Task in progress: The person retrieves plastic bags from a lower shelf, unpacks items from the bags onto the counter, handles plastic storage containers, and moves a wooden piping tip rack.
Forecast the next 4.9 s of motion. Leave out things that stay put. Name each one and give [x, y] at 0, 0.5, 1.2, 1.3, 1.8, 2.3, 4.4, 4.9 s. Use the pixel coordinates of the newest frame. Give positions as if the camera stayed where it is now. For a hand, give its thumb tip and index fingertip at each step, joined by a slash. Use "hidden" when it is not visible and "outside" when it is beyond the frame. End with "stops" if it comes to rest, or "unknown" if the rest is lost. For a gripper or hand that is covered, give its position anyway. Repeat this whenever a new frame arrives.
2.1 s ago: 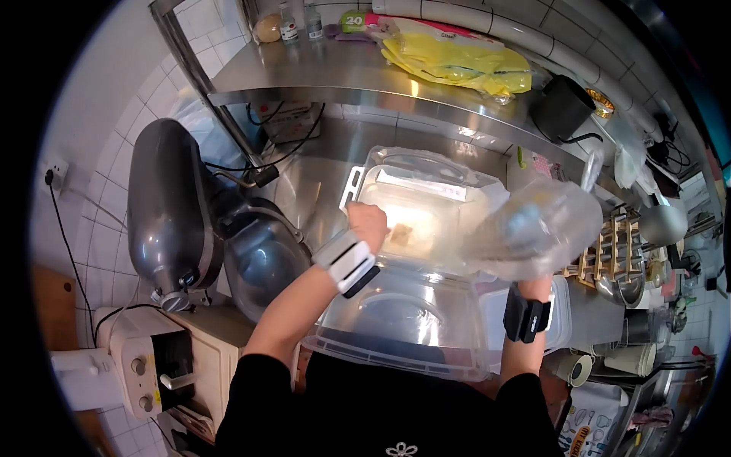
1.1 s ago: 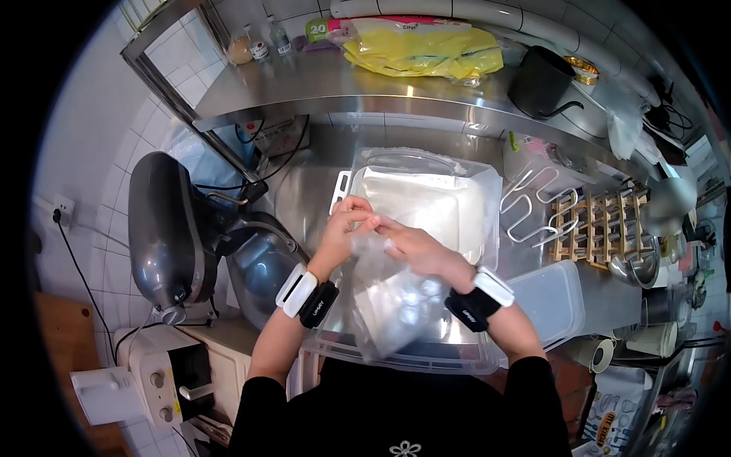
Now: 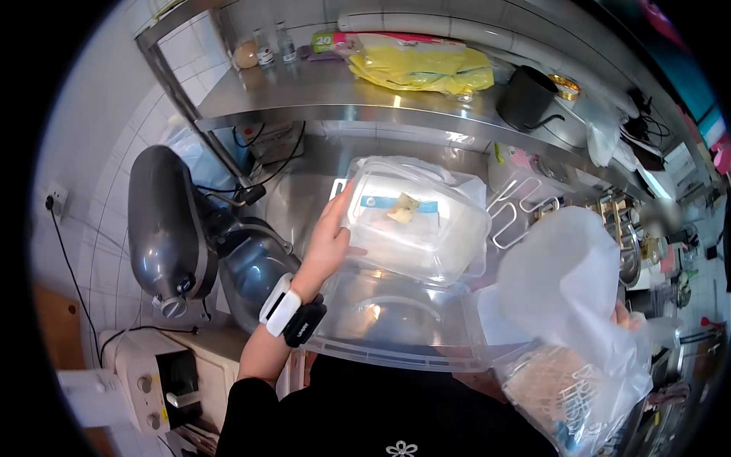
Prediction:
clear plastic bag of small items: [565, 400] [565, 388] outside outside outside [562, 446] [350, 194] [290, 249]
white translucent plastic bag: [562, 280] [620, 348] outside outside outside hidden hidden hidden
small clear container with yellow label: [413, 219] [552, 299] outside outside hidden hidden hidden hidden
white packet with blue stripe: [397, 217] [397, 217] [397, 217] [397, 217] [397, 217] [397, 217] outside outside
left hand: [345, 234]/[354, 186] [498, 279]/[528, 228] [496, 322]/[501, 319] [494, 314]/[499, 312] [448, 279]/[450, 274] [406, 303]/[419, 295] [301, 227]/[310, 218] [257, 284]/[271, 264]
right hand: [612, 304]/[605, 275] [556, 383]/[562, 359] outside outside outside [581, 447]/[587, 442] outside [500, 297]/[500, 276]

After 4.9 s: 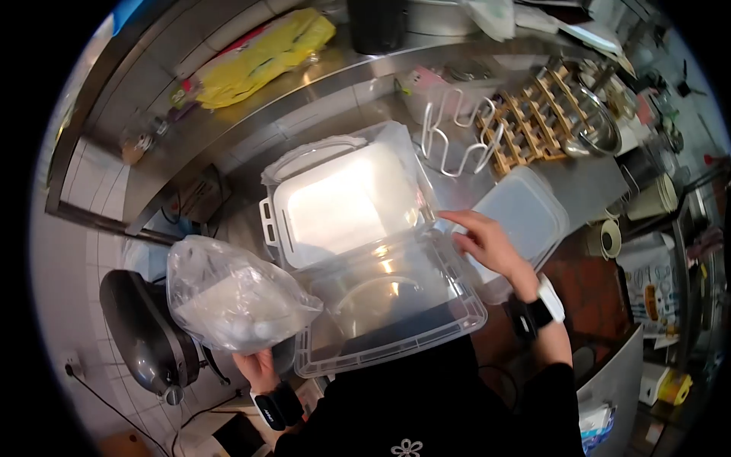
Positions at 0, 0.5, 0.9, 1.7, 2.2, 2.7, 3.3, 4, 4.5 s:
clear plastic bag of small items: [234, 297] [259, 251] [347, 200] stops
clear box lid with white handle: [386, 303] [386, 303] [386, 303] [355, 234] [341, 197] [346, 201] [350, 199] [348, 227] [304, 294]
frosted plastic inner tray: [516, 223] [516, 223] [516, 223] [516, 223] [516, 223] [516, 223] [514, 226] [597, 251] [392, 191]
left hand: [232, 339]/[235, 315] [242, 296]/[246, 279] [293, 235]/[293, 228] [295, 300]/[272, 277] [277, 247]/[264, 230] [270, 247]/[263, 240] [271, 234]/[266, 227] [271, 280]/[285, 272] [272, 324]/[287, 311]
right hand: [461, 237]/[449, 214] [348, 259]/[336, 245] [475, 257]/[457, 235] [429, 189]/[431, 180] [411, 155]/[411, 139] [412, 170]/[413, 149] [452, 240]/[461, 214] [617, 322]/[651, 303] [483, 209]/[474, 203]

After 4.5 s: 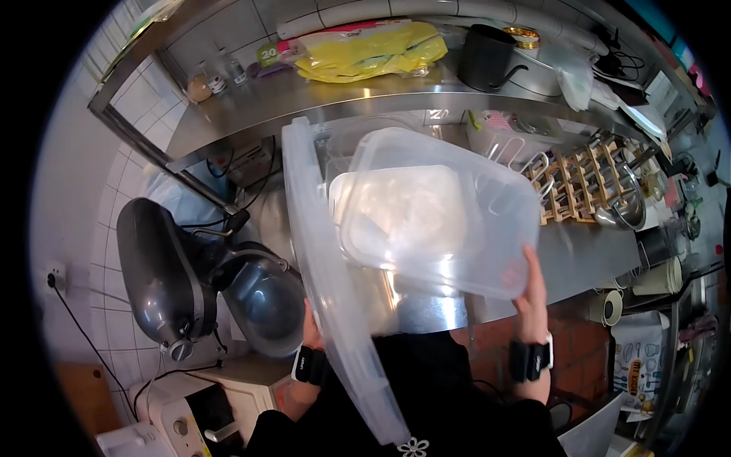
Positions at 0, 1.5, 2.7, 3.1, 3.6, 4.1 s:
clear box lid with white handle: [337, 286] [282, 296] [398, 260] [416, 249] [412, 249] [387, 252]
frosted plastic inner tray: [440, 214] [403, 198] [436, 188] [447, 196] [432, 195] [397, 197]
left hand: [299, 305]/[319, 297] [294, 303]/[303, 280] [297, 254]/[309, 245] [323, 237]/[330, 233] [321, 244]/[330, 237] [300, 276]/[307, 260]
right hand: [529, 249]/[520, 243] [466, 190]/[480, 194] [517, 207]/[513, 213] [520, 220]/[519, 225] [505, 207]/[508, 212] [470, 191]/[478, 202]

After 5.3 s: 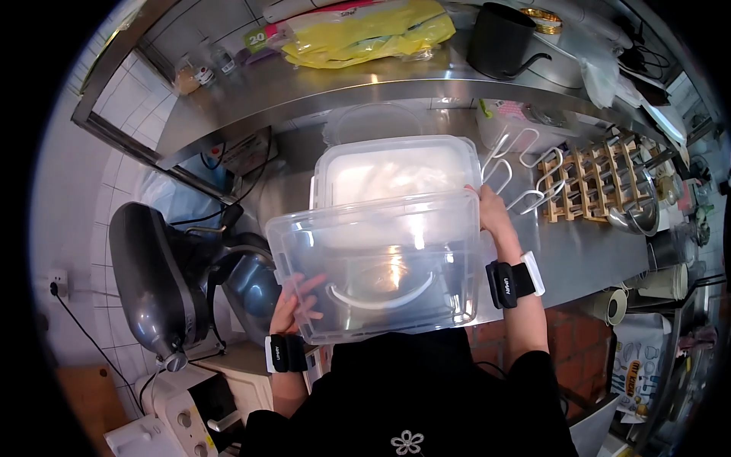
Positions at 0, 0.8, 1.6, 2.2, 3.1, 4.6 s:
clear box lid with white handle: [377, 268] [402, 193] [407, 196] [406, 196] [366, 154] [378, 144]
frosted plastic inner tray: [397, 191] [401, 187] [401, 187] [400, 187] [359, 145] hidden
clear storage box with white latches: [396, 201] [396, 201] [396, 201] [403, 199] [366, 158] [379, 150]
white wavy wire rack: [522, 171] [522, 171] [522, 171] [522, 171] [522, 171] [477, 171]
left hand: [294, 296]/[301, 275] [313, 188]/[314, 187] [328, 197]/[319, 188] [318, 230]/[308, 225] [314, 194]/[309, 196] [334, 298]/[348, 290]
right hand: [464, 188]/[478, 197] [476, 194]/[485, 185] [480, 190]/[493, 186] [476, 212]/[495, 189] [447, 133]/[448, 127] [506, 231]/[521, 221]

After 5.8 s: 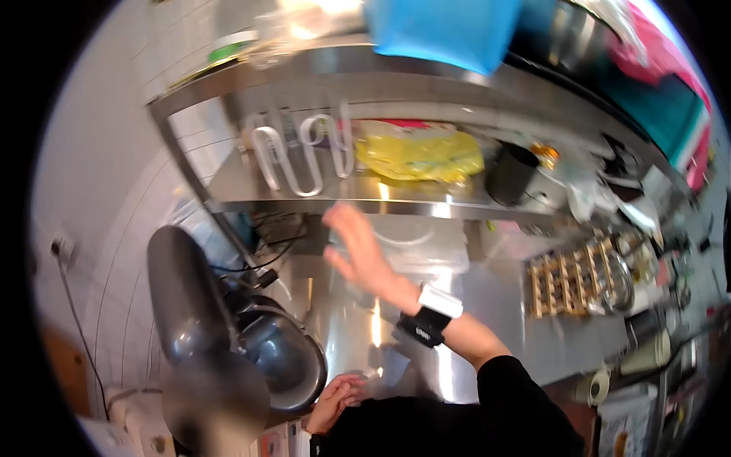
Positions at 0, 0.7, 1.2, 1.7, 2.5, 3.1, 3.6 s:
clear box lid with white handle: [405, 243] [405, 243] [405, 243] [405, 244] [458, 250] [524, 245] [503, 238]
clear storage box with white latches: [405, 248] [405, 248] [405, 248] [404, 249] [458, 254] [524, 249] [502, 244]
wooden piping tip rack: [571, 280] [571, 280] [571, 280] [577, 279] [593, 314] [582, 297] [435, 286]
left hand: [346, 384]/[356, 378] [386, 371]/[394, 368] [386, 370]/[391, 368] [343, 249]/[330, 249] [410, 249]/[401, 241] [468, 250]/[457, 252] [387, 280]/[401, 282]
right hand: [331, 253]/[336, 219] [559, 322]/[565, 321] [588, 304]/[587, 296] [591, 297]/[591, 295] [608, 354]/[607, 345] [602, 329]/[594, 321] [473, 294]/[465, 281]

